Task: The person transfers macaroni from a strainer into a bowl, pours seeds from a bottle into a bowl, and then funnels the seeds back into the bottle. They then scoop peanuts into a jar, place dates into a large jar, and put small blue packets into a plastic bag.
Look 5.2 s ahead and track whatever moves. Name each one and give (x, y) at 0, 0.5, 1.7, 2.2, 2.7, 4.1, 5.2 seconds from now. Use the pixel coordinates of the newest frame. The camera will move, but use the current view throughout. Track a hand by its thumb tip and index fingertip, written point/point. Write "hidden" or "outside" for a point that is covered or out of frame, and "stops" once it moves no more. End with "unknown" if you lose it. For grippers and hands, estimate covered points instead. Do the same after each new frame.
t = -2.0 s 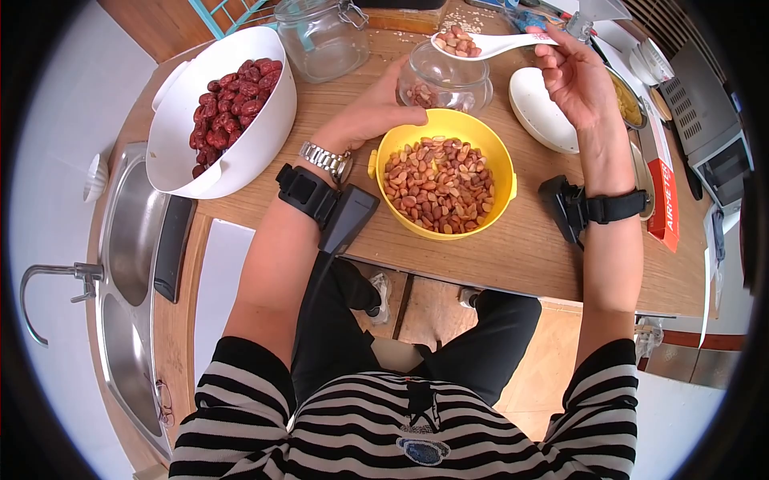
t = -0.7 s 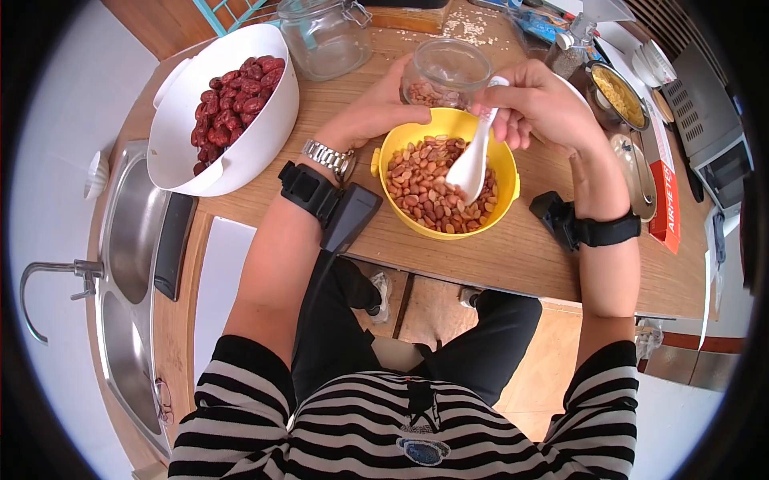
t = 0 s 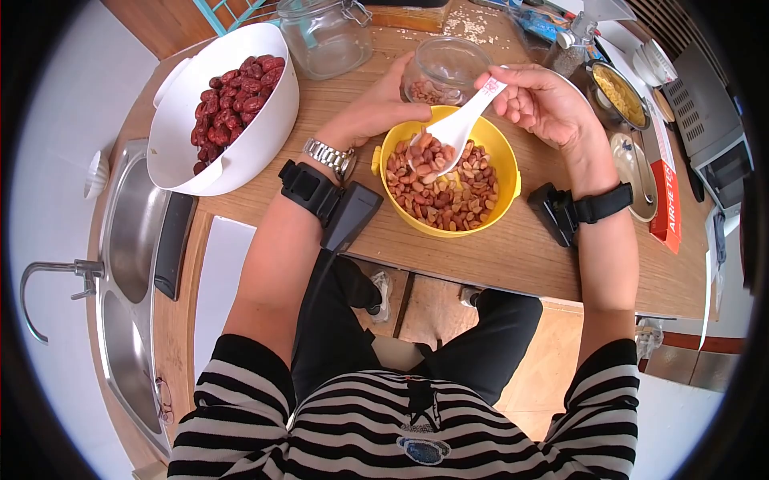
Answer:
white ceramic soup spoon: (455, 128) (487, 48) (496, 66) (451, 137) (461, 120) (480, 53) (482, 54)
right hand: (496, 68)/(480, 84) (551, 31)/(527, 31) (557, 19)/(532, 23) (471, 87)/(467, 106) (506, 55)/(486, 71) (545, 28)/(523, 30) (530, 22)/(515, 35)

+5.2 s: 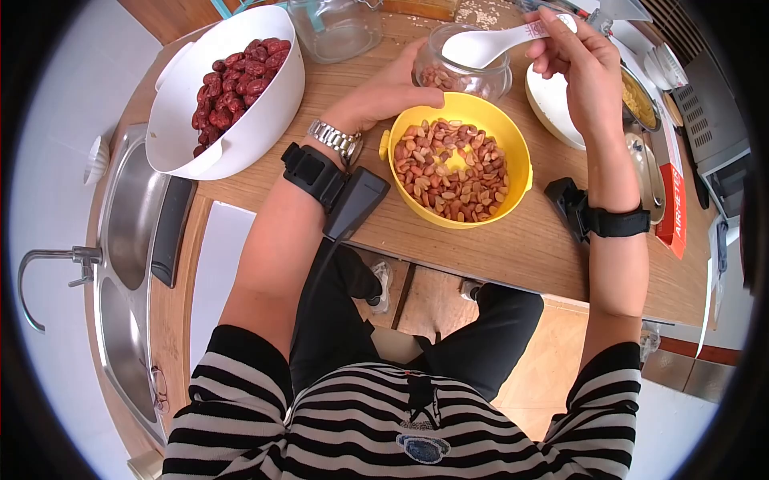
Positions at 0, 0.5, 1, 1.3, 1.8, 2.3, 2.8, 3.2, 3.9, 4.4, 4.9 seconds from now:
white ceramic soup spoon: (499, 42) (492, 43) (506, 44) (507, 117) (461, 150) (494, 91) (507, 22) (515, 88) (459, 145) (478, 112) (500, 31)
right hand: (550, 13)/(533, 25) (547, 13)/(529, 26) (577, 19)/(557, 24) (518, 51)/(510, 75) (484, 90)/(480, 108) (544, 38)/(523, 50) (564, 12)/(545, 14) (559, 28)/(537, 39) (479, 92)/(472, 108) (524, 48)/(502, 60) (571, 20)/(550, 20)

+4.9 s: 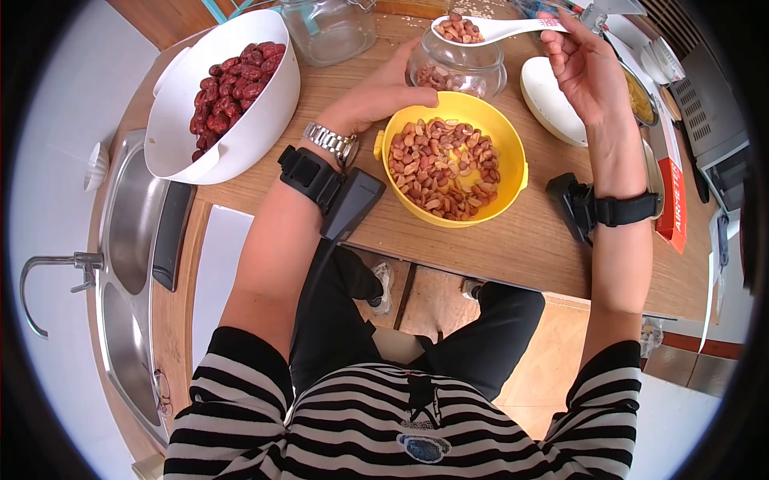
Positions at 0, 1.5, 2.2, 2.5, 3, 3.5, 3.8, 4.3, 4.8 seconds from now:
white ceramic soup spoon: (493, 29) (445, 133) (470, 84) (486, 34) (490, 24) (488, 62) (501, 94) (445, 135) (461, 117)
right hand: (564, 16)/(543, 16) (475, 82)/(464, 96) (531, 36)/(505, 46) (557, 15)/(533, 18) (550, 6)/(528, 13) (556, 7)/(531, 21) (549, 19)/(532, 38) (482, 74)/(473, 93) (513, 56)/(492, 72)

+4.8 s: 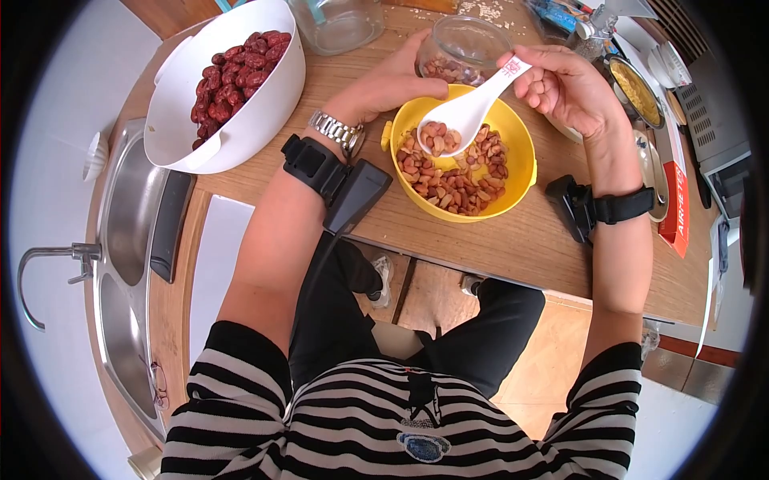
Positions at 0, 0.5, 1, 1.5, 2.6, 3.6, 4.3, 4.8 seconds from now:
white ceramic soup spoon: (470, 110) (512, 15) (507, 79) (447, 123) (501, 31) (502, 68) (457, 140) (464, 122)
right hand: (525, 51)/(503, 66) (586, 8)/(568, 10) (565, 19)/(542, 31) (484, 71)/(475, 91) (574, 19)/(553, 18) (578, 2)/(554, 21) (488, 73)/(484, 97) (516, 54)/(497, 75)

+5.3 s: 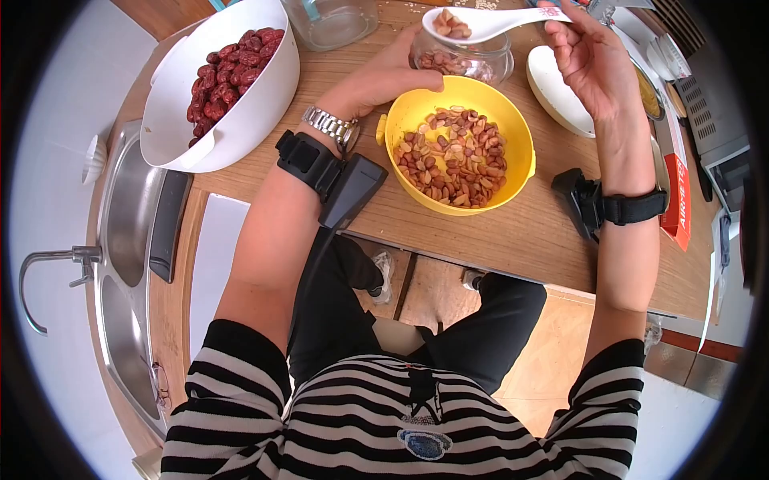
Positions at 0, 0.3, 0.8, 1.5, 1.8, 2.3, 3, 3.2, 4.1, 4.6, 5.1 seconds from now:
white ceramic soup spoon: (488, 22) (499, 15) (498, 11) (499, 90) (499, 133) (448, 130) (516, 6) outside (450, 133) (468, 97) (514, 9)
right hand: (569, 8)/(546, 7) outside/(555, 3) outside (554, 9)/(540, 33) (499, 55)/(499, 82) (492, 57)/(478, 75) outside outside (477, 65)/(472, 87) (527, 33)/(506, 50) (591, 3)/(570, 3)

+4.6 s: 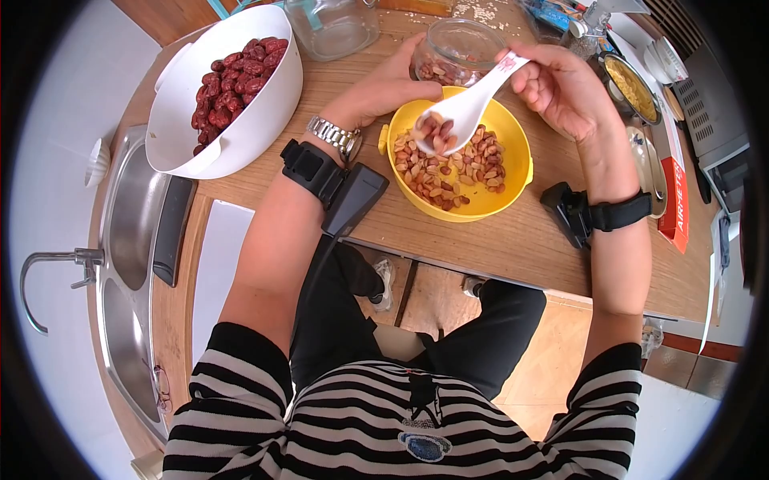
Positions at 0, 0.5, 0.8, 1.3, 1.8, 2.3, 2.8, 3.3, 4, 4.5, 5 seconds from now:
white ceramic soup spoon: (466, 107) (510, 20) (519, 12) (470, 106) (449, 133) (486, 51) (504, 15) (500, 80) (444, 123) (472, 78) (503, 17)
right hand: (522, 44)/(503, 61) (585, 12)/(564, 13) (586, 1)/(563, 6) (493, 54)/(491, 74) (493, 66)/(480, 84) (556, 24)/(534, 25) (575, 4)/(554, 11) (568, 11)/(543, 28) (489, 62)/(479, 82) (539, 28)/(518, 38) (587, 15)/(570, 14)

